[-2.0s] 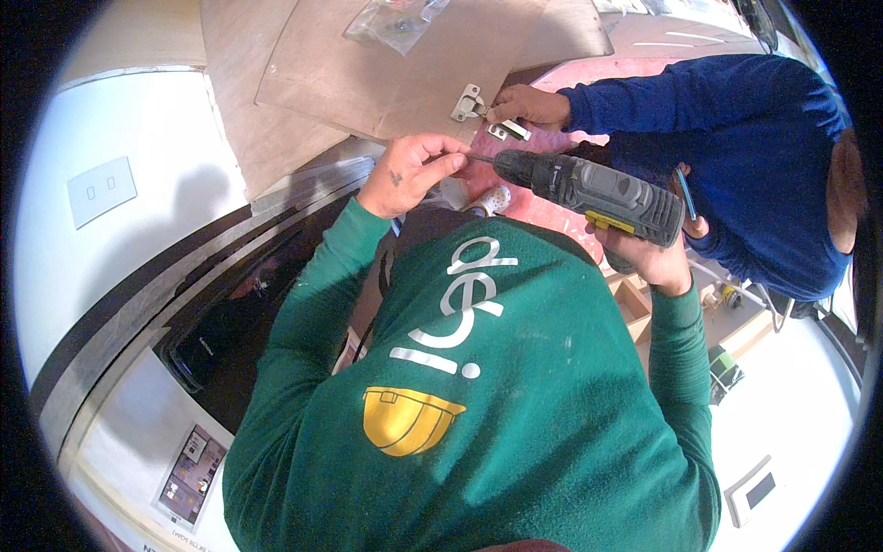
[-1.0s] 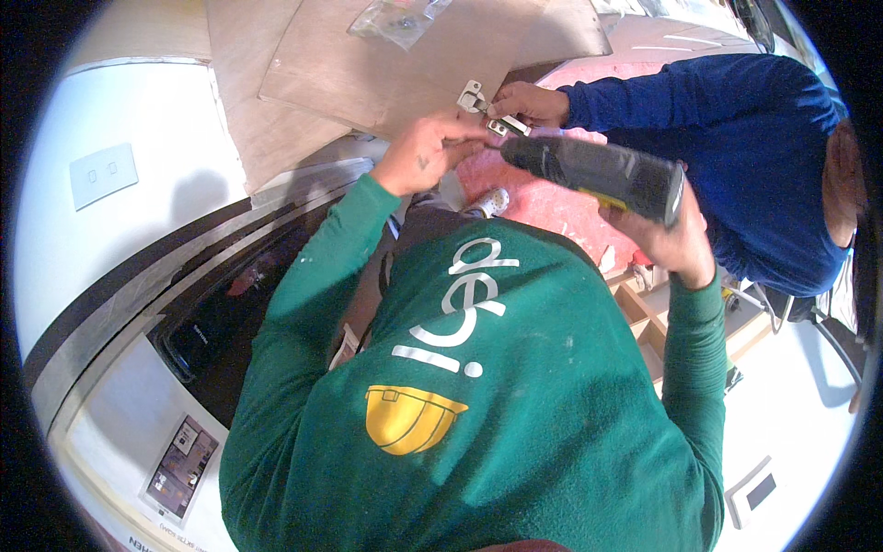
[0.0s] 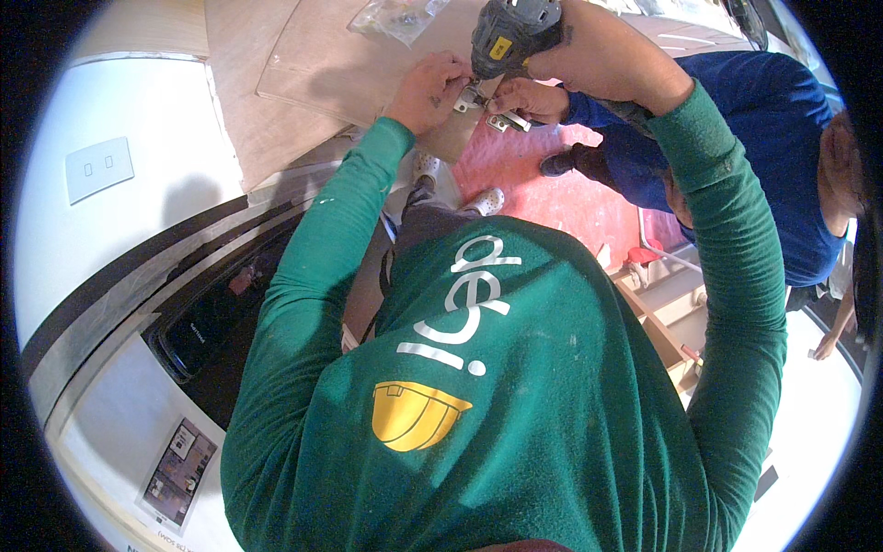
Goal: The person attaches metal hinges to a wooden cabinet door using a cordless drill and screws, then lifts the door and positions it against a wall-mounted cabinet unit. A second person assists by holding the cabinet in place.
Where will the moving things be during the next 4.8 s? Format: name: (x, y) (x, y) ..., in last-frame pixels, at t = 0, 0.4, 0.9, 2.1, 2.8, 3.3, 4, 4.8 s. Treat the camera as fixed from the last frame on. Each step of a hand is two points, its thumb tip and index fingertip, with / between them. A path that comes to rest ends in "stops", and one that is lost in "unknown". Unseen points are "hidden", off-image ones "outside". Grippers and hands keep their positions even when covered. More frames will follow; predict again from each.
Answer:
grey and yellow cordless drill: (517, 37) (519, 36) (519, 38) (515, 39) (515, 38) (507, 41) (506, 46) (498, 48)
left hand: (463, 79)/(468, 74) (468, 80)/(466, 77) (461, 82)/(466, 76) (516, 8)/outside (520, 12)/(543, 3) (489, 10)/outside (386, 30)/(379, 23) (507, 176)/(500, 173)
right hand: (534, 66)/(541, 48) (538, 67)/(544, 48) (539, 72)/(546, 52) (530, 74)/(511, 50) (525, 74)/(510, 52) (525, 81)/(503, 57) (529, 83)/(506, 56) (513, 93)/(508, 60)

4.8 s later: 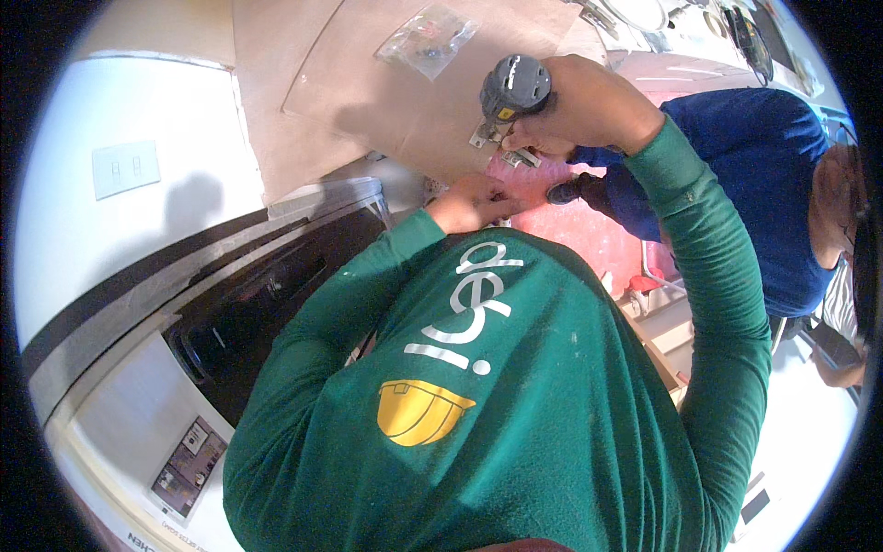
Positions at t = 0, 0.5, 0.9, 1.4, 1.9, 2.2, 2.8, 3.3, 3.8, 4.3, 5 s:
grey and yellow cordless drill: (516, 90) (519, 83) (522, 86) (521, 86) (523, 82) (519, 84) (517, 86) (516, 88) (518, 93) (521, 81) (584, 232)
clear plastic bag of screws: (426, 40) (426, 40) (426, 40) (426, 40) (426, 40) (426, 40) (426, 40) (441, 37) (436, 47) (435, 44) (424, 58)
left hand: (516, 208)/(510, 205) (541, 163)/(549, 167) (550, 152)/(562, 160) (544, 149)/(552, 157) (545, 153)/(547, 168) (544, 153)/(545, 168) (544, 192)/(536, 206) (416, 42)/(412, 38) (409, 60)/(413, 53) (409, 48)/(404, 42) (467, 177)/(477, 173)
right hand: (527, 135)/(525, 102) (537, 120)/(527, 85) (544, 125)/(523, 91) (545, 121)/(525, 89) (547, 121)/(530, 90) (528, 130)/(516, 95) (529, 136)/(519, 101) (528, 129)/(529, 104) (523, 142)/(524, 108) (531, 123)/(532, 95) (570, 267)/(586, 204)

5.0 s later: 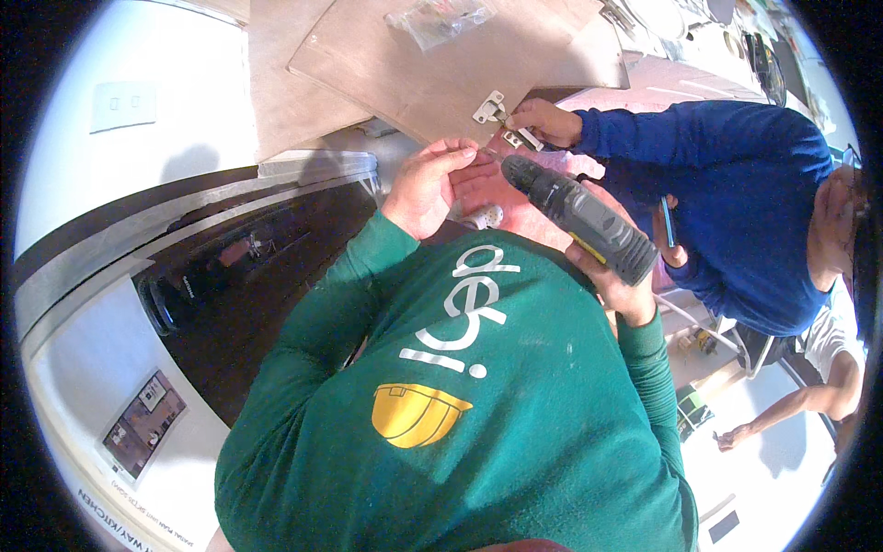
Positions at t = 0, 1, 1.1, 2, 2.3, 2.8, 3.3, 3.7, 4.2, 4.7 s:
grey and yellow cordless drill: (582, 217) (590, 222) (590, 221) (519, 71) (515, 73) (517, 75) (523, 81) stops
left hand: (467, 149)/(478, 147) (466, 149)/(477, 147) (465, 148)/(476, 148) (469, 118)/(475, 108) (469, 118)/(475, 109) (467, 117)/(477, 109) (465, 118)/(476, 109) (464, 118)/(474, 108) (460, 103)/(472, 88) (458, 103)/(471, 89)
right hand: (565, 252)/(586, 189) (575, 257)/(590, 190) (574, 253)/(589, 186) (518, 118)/(522, 90) (516, 122)/(517, 95) (516, 121)/(517, 96) (518, 124)/(517, 101) (521, 131)/(517, 110) (527, 130)/(519, 106) (529, 132)/(519, 102)

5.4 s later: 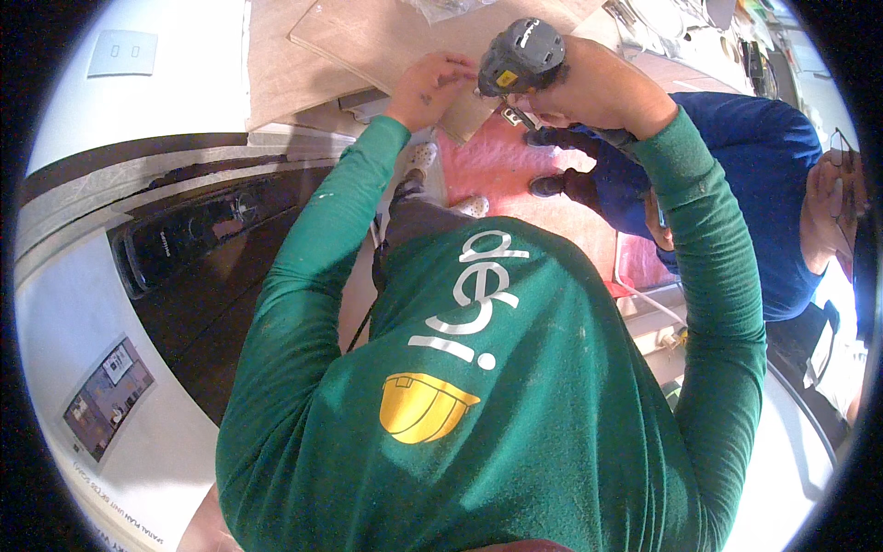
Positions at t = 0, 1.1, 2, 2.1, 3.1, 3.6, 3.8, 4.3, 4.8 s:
grey and yellow cordless drill: (521, 58) (518, 57) (520, 66) (521, 68) (588, 20) (571, 58) stops
left hand: (458, 85)/(472, 76) (454, 89)/(467, 65) (455, 94)/(470, 72) (456, 95)/(471, 73) (470, 80)/(477, 67) (484, 82)/(504, 77) stops
right hand: (524, 106)/(525, 88) (539, 103)/(524, 83) (537, 103)/(527, 88) (536, 104)/(528, 89) (581, 67)/(580, 43) (555, 86)/(560, 67) (548, 85)/(553, 65) (563, 90)/(561, 60) (556, 88)/(555, 58)

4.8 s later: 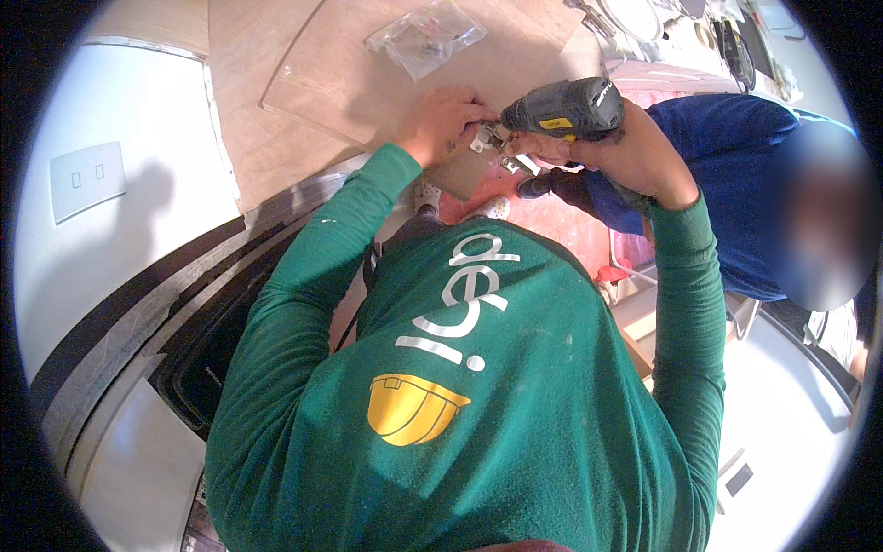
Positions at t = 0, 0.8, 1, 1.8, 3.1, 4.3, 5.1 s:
grey and yellow cordless drill: (566, 110) (554, 118) (554, 108) (550, 110) (608, 206) (401, 194) (424, 202)
clear plastic bag of screws: (426, 39) (426, 39) (426, 39) (426, 39) (391, 26) (602, 32) outside
left hand: (473, 126)/(491, 116) (475, 127)/(488, 118) (476, 126)/(488, 117) (476, 127)/(486, 122) (383, 39)/(383, 13) (331, 165)/(369, 159) (353, 198)/(383, 188)
right hand: (558, 150)/(553, 112) (546, 153)/(541, 115) (551, 149)/(536, 105) (545, 155)/(528, 105) (583, 235)/(611, 187) (594, 41)/(604, 33) outside

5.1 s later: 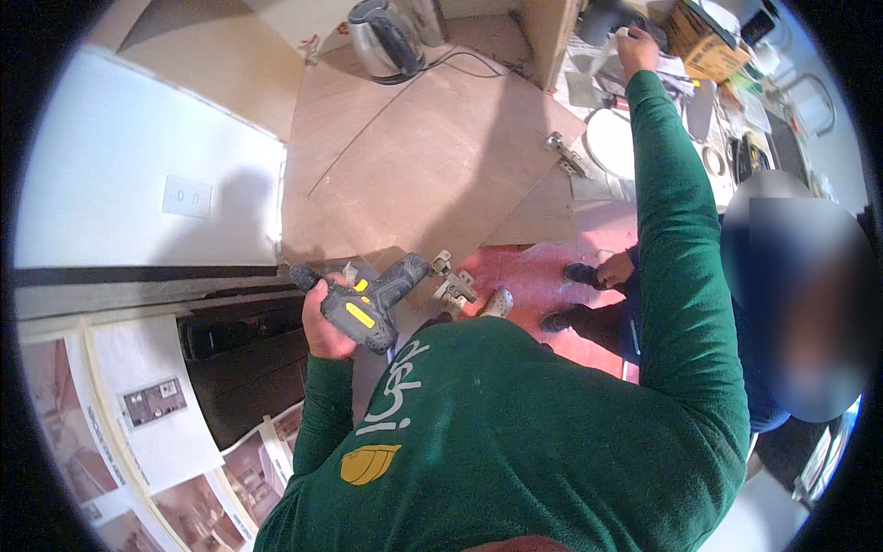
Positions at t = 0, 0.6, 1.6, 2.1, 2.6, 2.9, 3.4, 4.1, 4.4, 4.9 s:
grey and yellow cordless drill: (362, 305) (341, 369) (347, 385) (364, 383) (387, 331) (391, 336) (386, 341) (347, 369) (334, 361) (349, 340)
wooden cabinet door with hinges: (439, 172) (439, 172) (443, 171) (431, 180) (438, 180) (440, 178) (440, 184) (383, 260) (354, 291) (474, 404)
left hand: (316, 288)/(339, 289) (313, 349)/(326, 343) (337, 372)/(338, 367) (356, 368)/(359, 362) (379, 316)/(387, 292) (386, 324)/(393, 301) (384, 341)/(388, 307) (348, 383)/(368, 353) (326, 363)/(346, 334) (351, 325)/(363, 313)
right hand: (616, 31)/(621, 30) (532, 76)/(528, 74) (334, 244)/(330, 192) (342, 259)/(327, 227) (348, 251)/(335, 222) (338, 260)/(341, 235) (319, 242)/(351, 215) (280, 253)/(338, 219) (259, 192)/(332, 147) outside/(727, 527)

